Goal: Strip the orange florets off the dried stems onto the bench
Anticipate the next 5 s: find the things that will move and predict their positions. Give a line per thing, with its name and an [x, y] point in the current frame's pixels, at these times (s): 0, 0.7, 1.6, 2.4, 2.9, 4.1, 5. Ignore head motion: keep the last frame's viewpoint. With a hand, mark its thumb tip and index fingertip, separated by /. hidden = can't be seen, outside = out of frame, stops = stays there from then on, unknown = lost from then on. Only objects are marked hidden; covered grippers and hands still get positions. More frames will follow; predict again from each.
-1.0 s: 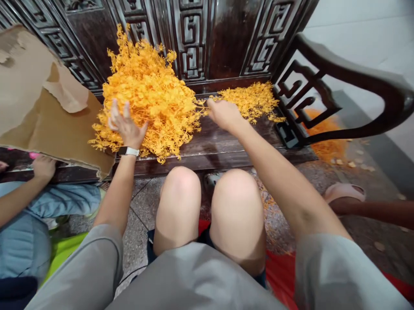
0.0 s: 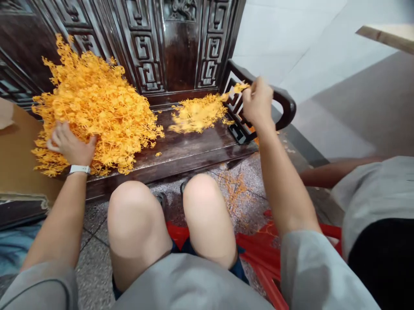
orange floret sprig: [208, 110] [220, 73] [184, 120] [192, 126] [187, 133] [165, 136] [167, 144]
left hand: [100, 135]/[69, 121] [132, 131]/[123, 115] [192, 123]/[194, 113] [193, 120]/[191, 122] [203, 116]/[190, 123] [179, 115]/[167, 123] [184, 120]/[181, 128]
right hand: [251, 87]/[247, 89] [264, 45]/[257, 56] [181, 113]/[179, 114] [196, 110]/[192, 123] [195, 108]/[193, 126] [255, 94]/[237, 121] [209, 173]/[228, 157]

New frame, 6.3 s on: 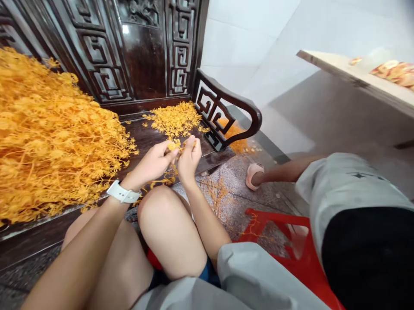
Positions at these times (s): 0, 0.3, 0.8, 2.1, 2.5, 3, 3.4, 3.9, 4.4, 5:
orange floret sprig: [168, 164] [165, 168] [155, 167] [143, 158] [152, 177] [153, 177] [158, 187] [145, 178] [128, 164] [122, 158]
left hand: [183, 152]/[174, 158] [185, 155]/[173, 162] [173, 138]/[163, 148] [165, 149]/[152, 156] [168, 173]/[158, 173] [170, 182]/[170, 182] [177, 193]/[160, 196] [167, 170]/[157, 178] [145, 136]/[136, 146] [132, 114]/[127, 130]
right hand: [190, 135]/[184, 147] [178, 133]/[180, 152] [183, 129]/[183, 150] [173, 151]/[170, 150] [158, 162]/[170, 166] [161, 155]/[172, 171] [173, 156]/[182, 172] [179, 143]/[184, 156] [187, 154]/[187, 150] [169, 158]/[170, 146]

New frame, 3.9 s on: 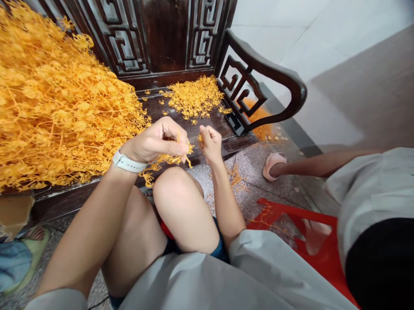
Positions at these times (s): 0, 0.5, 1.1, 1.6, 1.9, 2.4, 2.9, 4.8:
orange floret sprig: [168, 158] [150, 142] [143, 136] [151, 136] [157, 142] [170, 134] [169, 120] [171, 127]
left hand: [194, 151]/[179, 160] [171, 109]/[158, 123] [154, 84]/[149, 104] [156, 79]/[160, 102] [175, 89]/[176, 109] [180, 105]/[179, 116] [161, 100]/[166, 103] [171, 84]/[167, 101]
right hand: [202, 124]/[205, 139] [206, 138]/[206, 133] [187, 141]/[189, 128] [183, 132]/[178, 132] [158, 131]/[161, 130] [186, 120]/[184, 121] [180, 197]/[176, 194] [193, 94]/[194, 96]

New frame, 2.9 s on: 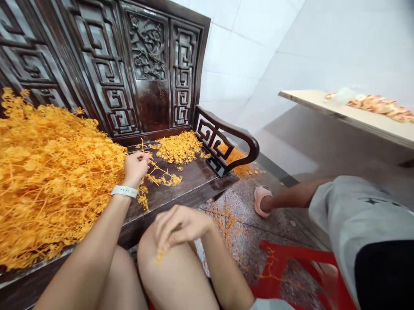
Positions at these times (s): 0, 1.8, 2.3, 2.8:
orange floret sprig: [154, 171] [155, 176] [156, 178] [155, 180]
left hand: [147, 154]/[151, 157] [155, 142]/[152, 155] [169, 150]/[166, 152] [166, 154]/[163, 158]
right hand: [165, 257]/[160, 254] [174, 147]/[175, 148] [169, 149]/[167, 151] unknown

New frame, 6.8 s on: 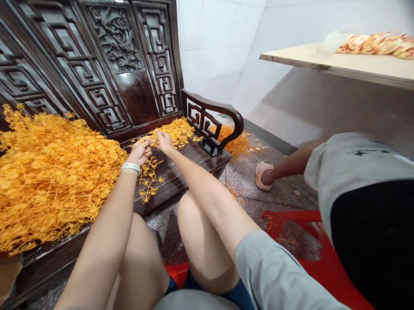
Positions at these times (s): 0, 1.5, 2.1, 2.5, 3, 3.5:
orange floret sprig: [149, 171] [146, 175] [146, 169] [145, 169] [145, 166] [141, 156]
left hand: [153, 139]/[150, 139] [154, 159]/[151, 160] [145, 142]/[148, 140] [147, 142]/[147, 143] [135, 133]/[132, 137] [113, 120]/[124, 130]
right hand: [152, 131]/[152, 137] [161, 158]/[163, 157] [160, 134]/[161, 144] [144, 138]/[147, 141] [140, 147]/[145, 151] [156, 132]/[156, 136]

